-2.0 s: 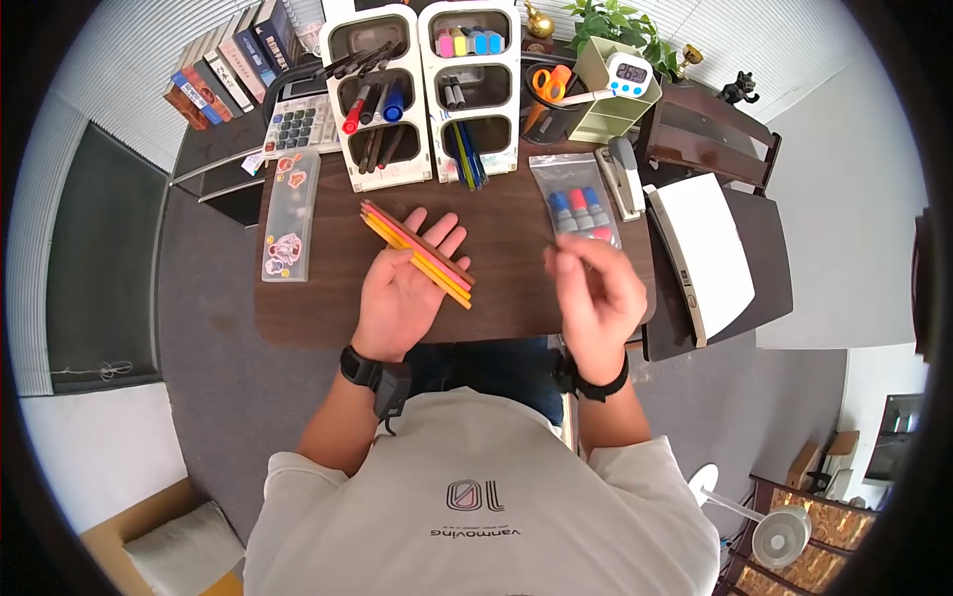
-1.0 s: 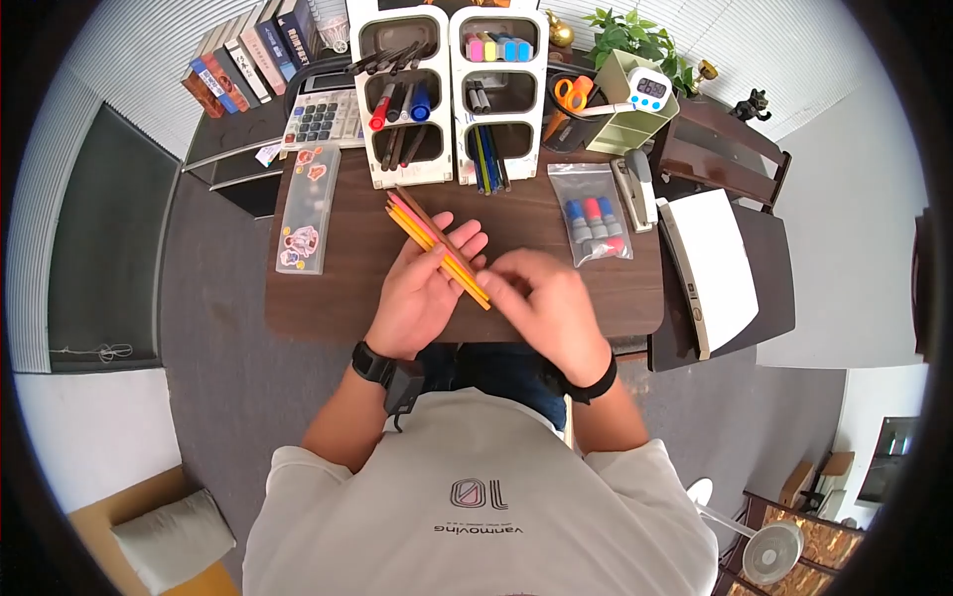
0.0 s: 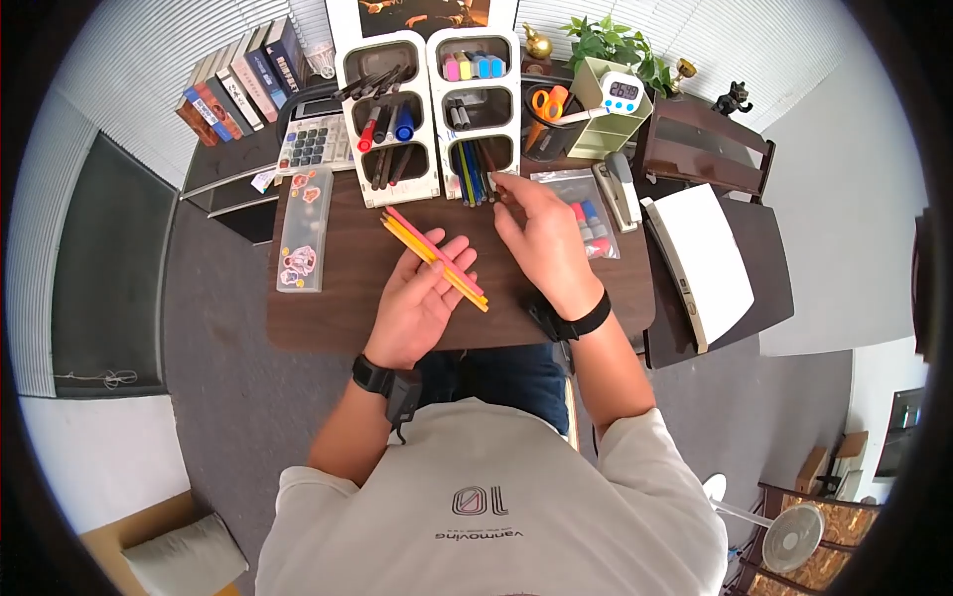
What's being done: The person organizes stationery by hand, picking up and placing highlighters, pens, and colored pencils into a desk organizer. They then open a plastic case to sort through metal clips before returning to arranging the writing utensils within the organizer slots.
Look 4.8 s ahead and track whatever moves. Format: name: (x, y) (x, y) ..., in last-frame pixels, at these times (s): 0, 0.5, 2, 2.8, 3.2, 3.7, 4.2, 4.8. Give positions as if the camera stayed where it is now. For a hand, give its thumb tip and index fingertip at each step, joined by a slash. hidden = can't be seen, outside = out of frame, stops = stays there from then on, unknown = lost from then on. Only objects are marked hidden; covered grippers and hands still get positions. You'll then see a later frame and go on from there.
pink colored pencil: (435, 250) (426, 243) (493, 170) stops
orange-yellow colored pencil: (435, 259) (425, 248) (433, 255) (506, 164) stops
yellow colored pencil: (433, 265) (422, 254) (431, 261) (432, 263) (431, 262) (500, 197) (459, 170) (458, 172)
pair of white markers with black caps: (459, 113) (459, 113) (459, 113) (459, 113) (459, 113) (459, 113) (459, 113) (493, 135)
left hand: (436, 261)/(438, 231) (439, 263)/(444, 236) (429, 260)/(436, 233) (430, 259)/(440, 228) (426, 258)/(438, 229) (415, 250)/(448, 231) (417, 253)/(445, 232) (426, 256)/(449, 235)
right hand: (504, 207)/(502, 175) (478, 284)/(486, 274) (509, 240)/(514, 220) (526, 202)/(525, 179) (513, 259)/(515, 233) (533, 234)/(538, 215) (461, 186)/(466, 171) (540, 155)/(545, 131)

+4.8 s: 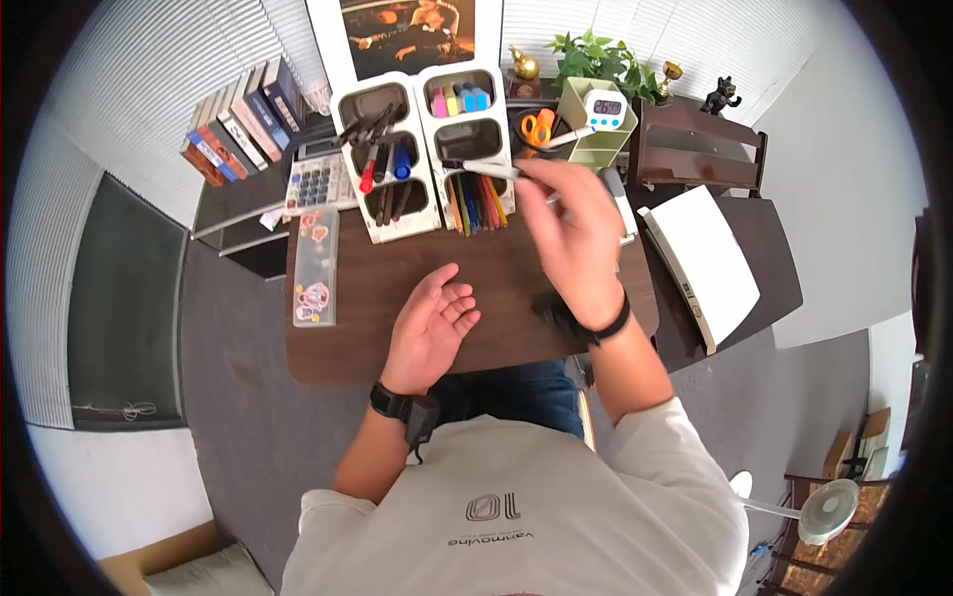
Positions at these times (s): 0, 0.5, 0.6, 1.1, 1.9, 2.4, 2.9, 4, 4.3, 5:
pair of white markers with black caps: (482, 168) (472, 293) (478, 298) (472, 314) (483, 394) (484, 163) (450, 147) stops
bunch of pink, yellow and blue highlighters: (460, 101) (460, 101) (460, 101) (460, 101) (460, 101) (460, 101) (453, 95) (443, 279) (433, 285) (433, 290)
left hand: (431, 286)/(452, 265) (440, 291)/(457, 279) (447, 293)/(462, 283) (450, 305)/(452, 296) (457, 399)/(453, 378) (396, 309)/(398, 284) (391, 309)/(404, 296) (431, 259)/(437, 244) (416, 268)/(438, 247) (415, 268)/(442, 254)
right hand: (527, 185)/(528, 162) (511, 302)/(509, 280) (508, 310)/(506, 286) (492, 316)/(488, 307) (512, 395)/(503, 381) (500, 185)/(500, 162) (467, 117)/(443, 84) (481, 308)/(481, 275) (470, 320)/(471, 279) (478, 309)/(475, 276)

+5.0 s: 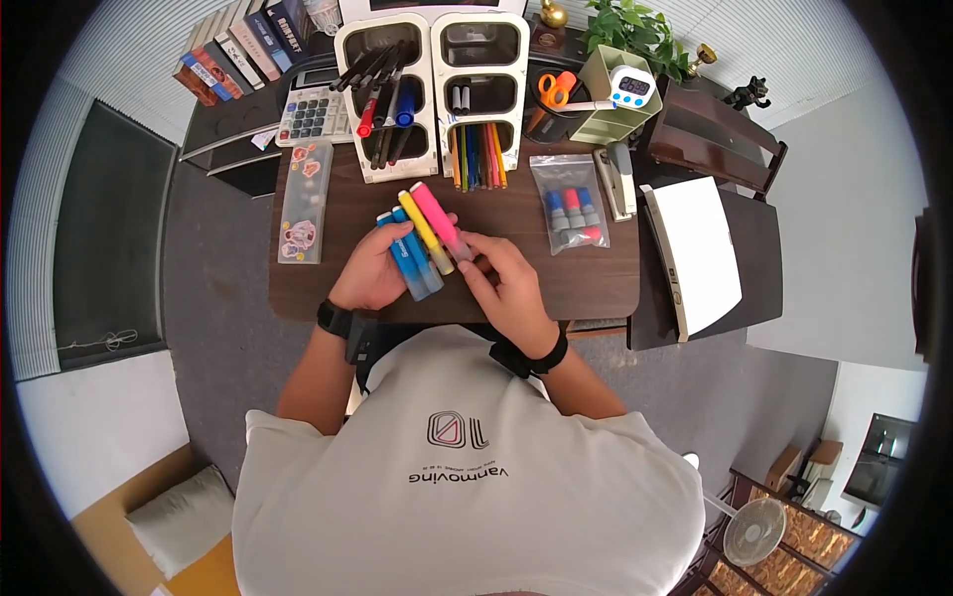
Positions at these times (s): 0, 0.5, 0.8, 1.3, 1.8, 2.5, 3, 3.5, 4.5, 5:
bunch of pink, yellow and blue highlighters: (421, 241) (419, 244) (421, 244) (424, 246) (419, 241) (429, 237) (467, 234) (472, 53) (477, 48) (477, 48)
left hand: (406, 218)/(436, 204) (411, 223)/(435, 203) (408, 221)/(432, 200) (389, 212)/(417, 197) (380, 210)/(394, 194) (397, 209)/(394, 185) (410, 230)/(401, 188) (375, 229)/(380, 211) (378, 230)/(390, 216) (377, 230)/(389, 216)
right hand: (464, 267)/(466, 234) (452, 281)/(452, 248) (450, 278)/(457, 243) (442, 285)/(456, 247) (438, 284)/(449, 240) (467, 238)/(459, 214) (520, 235)/(495, 221) (459, 75)/(476, 39) (368, 89)/(358, 65) (358, 85)/(353, 66)

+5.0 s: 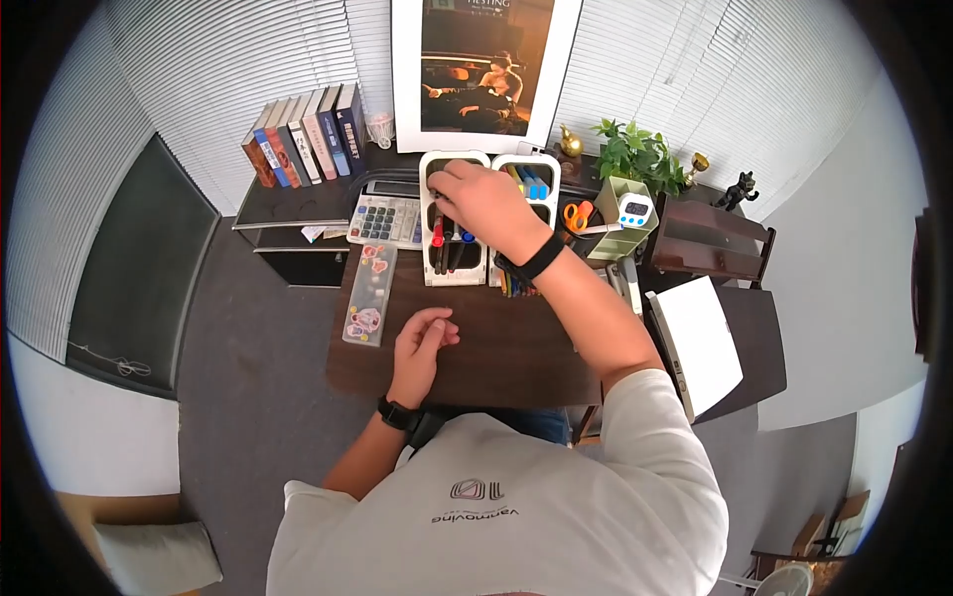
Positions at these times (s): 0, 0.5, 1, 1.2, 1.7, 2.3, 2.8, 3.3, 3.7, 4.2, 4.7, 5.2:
bunch of black and gray pencils: (442, 188) (434, 313) (486, 332) (455, 334) (429, 334) (428, 333) (430, 333) (420, 328) (414, 331) (417, 327) (407, 331) (408, 330)
left hand: (438, 322)/(448, 312) (443, 309)/(457, 309) (481, 348)/(478, 328) (467, 354)/(473, 341) (435, 338)/(451, 323) (443, 339)/(447, 331) (444, 340)/(447, 327) (428, 332)/(435, 317) (419, 332)/(430, 319) (424, 332)/(431, 320) (416, 328)/(423, 318) (415, 330)/(424, 319)
right hand: (440, 204)/(438, 188) (473, 395)/(465, 356) (481, 345)/(483, 325) (477, 349)/(480, 327) (458, 378)/(463, 350) (462, 372)/(463, 346) (467, 367)/(465, 342) (504, 256)/(507, 239) (429, 207)/(433, 188) (449, 371)/(461, 364) (511, 234)/(514, 219) (442, 207)/(440, 188)

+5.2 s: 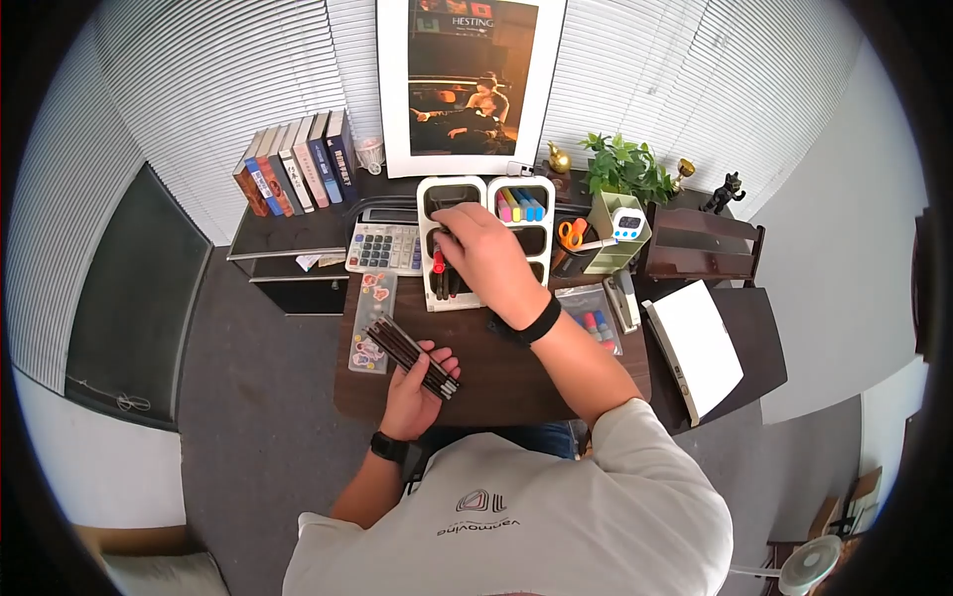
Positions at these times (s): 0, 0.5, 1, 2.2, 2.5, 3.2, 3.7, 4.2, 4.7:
right hand: (444, 234)/(441, 216) (452, 297)/(456, 274) (485, 362)/(487, 347) (463, 388)/(469, 380) (532, 310)/(535, 294) (476, 301)/(467, 291) (507, 344)/(509, 328) (466, 234)/(463, 215) (457, 383)/(466, 376)

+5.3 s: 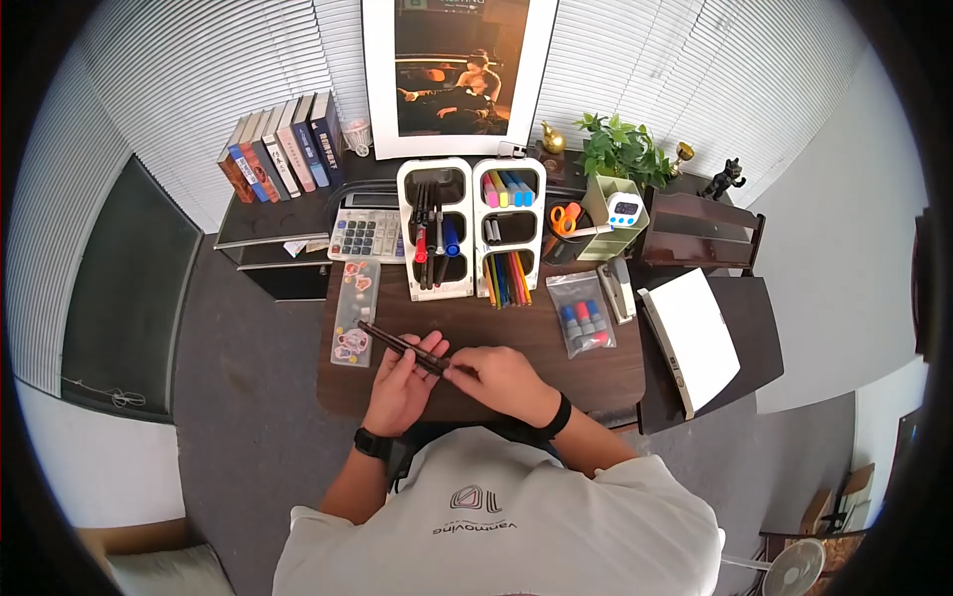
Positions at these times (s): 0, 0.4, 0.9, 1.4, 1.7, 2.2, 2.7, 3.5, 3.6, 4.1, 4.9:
bunch of black and gray pencils: (405, 347) (411, 348) (407, 352) (404, 346) (430, 200) stops
bunch of red, blue and black markers: (436, 241) (436, 241) (436, 241) (436, 241) (436, 241) (436, 241) (436, 241) (436, 241) (436, 241) (433, 242) (468, 353)
left hand: (408, 351)/(416, 337) (404, 343)/(426, 325) (406, 350)/(418, 339) (406, 344)/(420, 328) (404, 345)/(422, 331) (395, 347)/(418, 339) (395, 344)/(427, 342) (395, 344)/(422, 339) (399, 343)/(426, 339) (396, 345)/(423, 340) (482, 357)/(484, 331)
right hand: (451, 375)/(456, 366) (526, 261)/(529, 244) (461, 242)/(458, 213) (467, 351)/(467, 335) (514, 265)/(517, 251) (465, 275)/(463, 243) (469, 360)/(469, 347) (430, 282)/(428, 264) (435, 289)/(427, 262) (437, 264)/(421, 248) (482, 372)/(487, 349)

